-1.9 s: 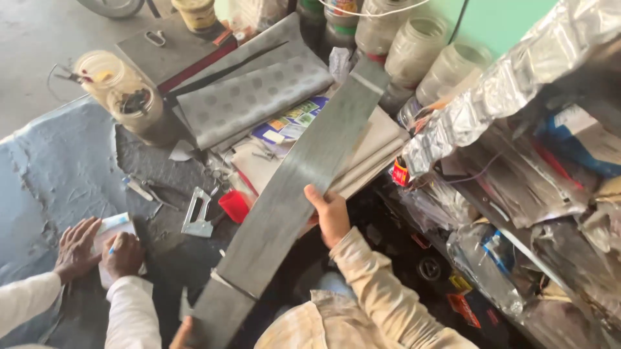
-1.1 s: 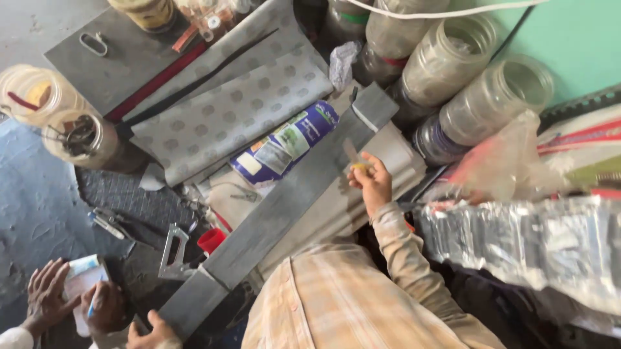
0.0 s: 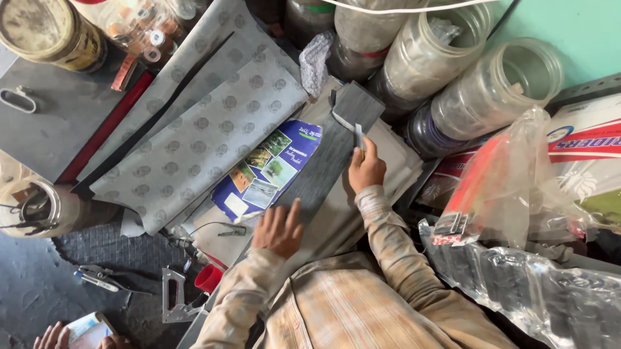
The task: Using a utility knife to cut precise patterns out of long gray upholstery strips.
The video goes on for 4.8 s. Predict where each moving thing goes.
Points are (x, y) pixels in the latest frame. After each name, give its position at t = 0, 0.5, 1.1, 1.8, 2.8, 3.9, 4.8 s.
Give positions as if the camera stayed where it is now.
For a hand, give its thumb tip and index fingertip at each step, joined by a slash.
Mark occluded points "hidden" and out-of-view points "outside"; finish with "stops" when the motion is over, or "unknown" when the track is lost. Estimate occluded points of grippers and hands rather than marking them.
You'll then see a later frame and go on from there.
yellow utility knife: (360, 139) (355, 135) (346, 140) (364, 140) (349, 143) (341, 145) (338, 143)
left hand: (300, 227)/(295, 199) (327, 212)/(322, 179) (328, 203)/(318, 171) (333, 135)/(340, 123) (328, 137)/(331, 130) (327, 139)/(333, 133) (333, 138)/(334, 132)
right hand: (357, 148)/(362, 140) (352, 148)/(359, 131) (339, 153)/(348, 133) (354, 143)/(355, 144) (340, 142)/(344, 141) (340, 154)/(344, 142) (337, 152)/(342, 140)

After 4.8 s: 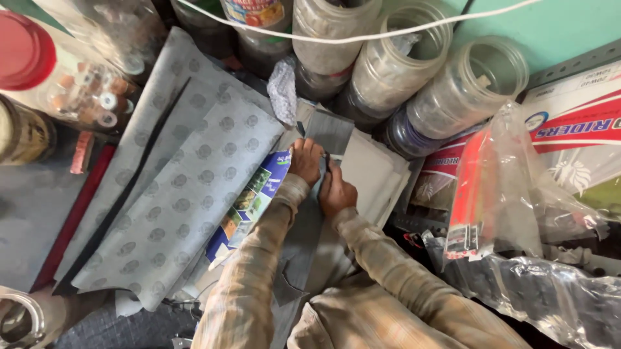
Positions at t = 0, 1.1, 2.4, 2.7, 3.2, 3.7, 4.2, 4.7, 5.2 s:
single long gray strip: hidden (315, 137) hidden outside (315, 337) (281, 313) (269, 282) (259, 273) (257, 317)
yellow utility knife: (327, 165) (356, 169) (356, 225) (349, 226) (380, 199) (305, 187) (284, 194) (290, 189) (287, 187)
small gray curved template piece: (295, 272) (295, 272) (295, 272) (295, 272) (295, 272) (295, 272) (295, 272) (141, 327) (226, 290)
left hand: (321, 159)/(321, 153) (328, 169)/(287, 140) unknown
right hand: (328, 174)/(330, 161) (355, 176)/(356, 167) (356, 235)/(358, 208) (353, 234)/(358, 202) (376, 203)/(370, 196) (307, 192)/(302, 191) (285, 197)/(282, 196) (291, 177)/(286, 182) (292, 195)/(288, 195)

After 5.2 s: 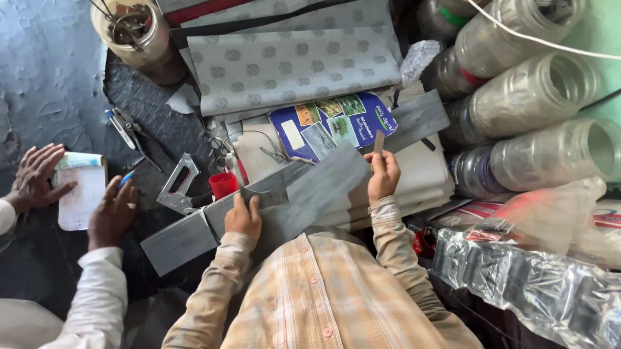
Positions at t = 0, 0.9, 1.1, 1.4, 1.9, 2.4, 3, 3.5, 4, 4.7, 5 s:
single long gray strip: (277, 218) (252, 233) (244, 236) (195, 260) (175, 273) (155, 292) (251, 249) (219, 280) (173, 345) outside outside
yellow utility knife: (378, 147) (363, 162) (347, 164) (363, 165) (362, 166) (361, 170) (354, 178) (278, 205) (215, 268) (145, 312) outside
small gray curved template piece: (264, 192) (256, 226) (249, 222) (246, 217) (296, 197) (330, 184) (291, 225) outside outside outside outside
left hand: (258, 201)/(248, 195) (256, 202)/(241, 199) (260, 198)/(243, 196) (264, 192)/(252, 183) (307, 164)/(310, 152) (338, 157)/(339, 144) (291, 201)/(292, 169) (208, 249)/(204, 225) (136, 335)/(124, 321) outside outside
right hand: (378, 154)/(372, 155) (353, 172)/(354, 163) (331, 176)/(338, 161) (343, 174)/(355, 156) (347, 171)/(354, 158) (342, 175)/(351, 163) (337, 188)/(345, 171) (262, 216)/(265, 205) (200, 277)/(193, 270) (147, 326)/(133, 325) outside

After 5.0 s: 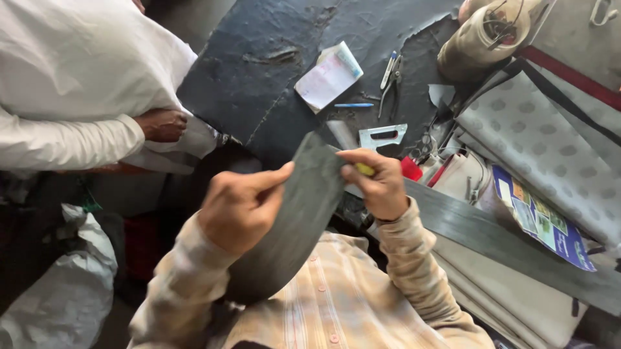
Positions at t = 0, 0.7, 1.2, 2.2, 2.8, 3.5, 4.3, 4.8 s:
single long gray strip: (291, 228) (272, 163) (260, 115) (287, 115) (285, 118) (292, 124) (286, 117) (282, 122)
yellow utility knife: (355, 158) (330, 118) (352, 111) (362, 106) (352, 106) (352, 114) (320, 108) (317, 108)
small gray curved template piece: (323, 160) (309, 119) (334, 103) (345, 94) (335, 96) (335, 108) (326, 92) (323, 95)
left hand: (281, 183)/(290, 165) (279, 120)/(286, 115) (312, 109)/(316, 105) unknown
right hand: (345, 168)/(340, 155) (321, 130)/(324, 123) (342, 116)/(345, 112) (352, 109)/(356, 106) (342, 111)/(347, 107) (342, 120)/(346, 116) (326, 112)/(326, 104) (329, 112)/(323, 102)

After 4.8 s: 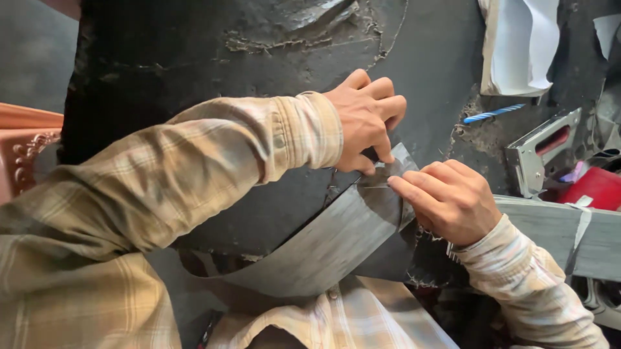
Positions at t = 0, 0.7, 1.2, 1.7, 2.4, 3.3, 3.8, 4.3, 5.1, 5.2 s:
single long gray strip: (320, 247) (317, 250) (330, 246) (346, 234) (349, 230) (366, 230) (376, 227) stops
yellow utility knife: (380, 187) (378, 182) (390, 183) (404, 185) (406, 183) (414, 185) (424, 190) (428, 195) (436, 200) (437, 200)
small gray curved template piece: (396, 170) (392, 166) (413, 165) (449, 167) (464, 107) (507, 91) stops
left hand: (365, 177)/(384, 165) (358, 176)/(376, 170) (357, 177)/(380, 170) (363, 177)/(384, 167) (370, 118)/(393, 102) (344, 209)/(416, 152) (354, 211)/(422, 152) (357, 208)/(422, 147) (362, 201)/(426, 139) (363, 202)/(426, 137)
right hand: (411, 189)/(395, 177) (419, 188)/(386, 169) (434, 194)/(401, 171) (444, 210)/(419, 177) (440, 212)/(420, 178) (447, 220)/(432, 186) (453, 227)/(437, 191) (454, 239)/(441, 196) (447, 238)/(450, 205) (446, 237)/(450, 206)

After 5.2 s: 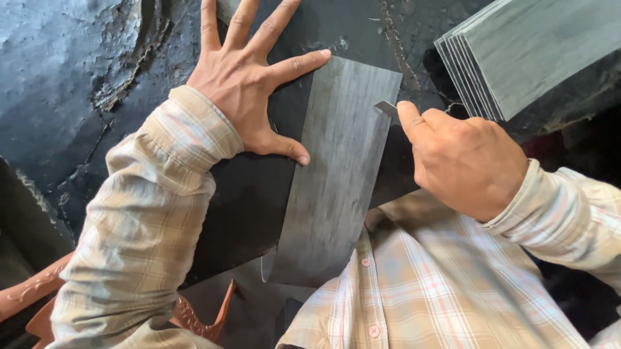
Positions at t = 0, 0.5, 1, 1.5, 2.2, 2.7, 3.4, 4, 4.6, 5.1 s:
single long gray strip: (333, 179) (333, 178) (334, 176) (334, 179) (333, 179) (334, 180) (338, 186) (320, 182) (306, 169) (303, 176)
yellow utility knife: (388, 110) (393, 113) (397, 116) (400, 124) (399, 132) (400, 137) (442, 148) (395, 137) hidden hidden
left hand: (305, 167)/(326, 54) (305, 161)/(324, 49) (306, 155)/(326, 43) (309, 152)/(326, 40) (309, 149)/(326, 33) (308, 148)/(326, 34) (319, 177)/(313, 75) (295, 143)/(297, 140) (271, 119)/(291, 126) (299, 144)/(313, 136)
right hand: (422, 143)/(407, 105) (421, 145)/(411, 107) (420, 148)/(416, 116) (418, 150)/(416, 135) (412, 154)/(416, 151) (412, 160)/(415, 154) (433, 136)/(444, 125) (402, 157)/(411, 139) (321, 163)/(399, 13) (314, 165)/(383, 38)

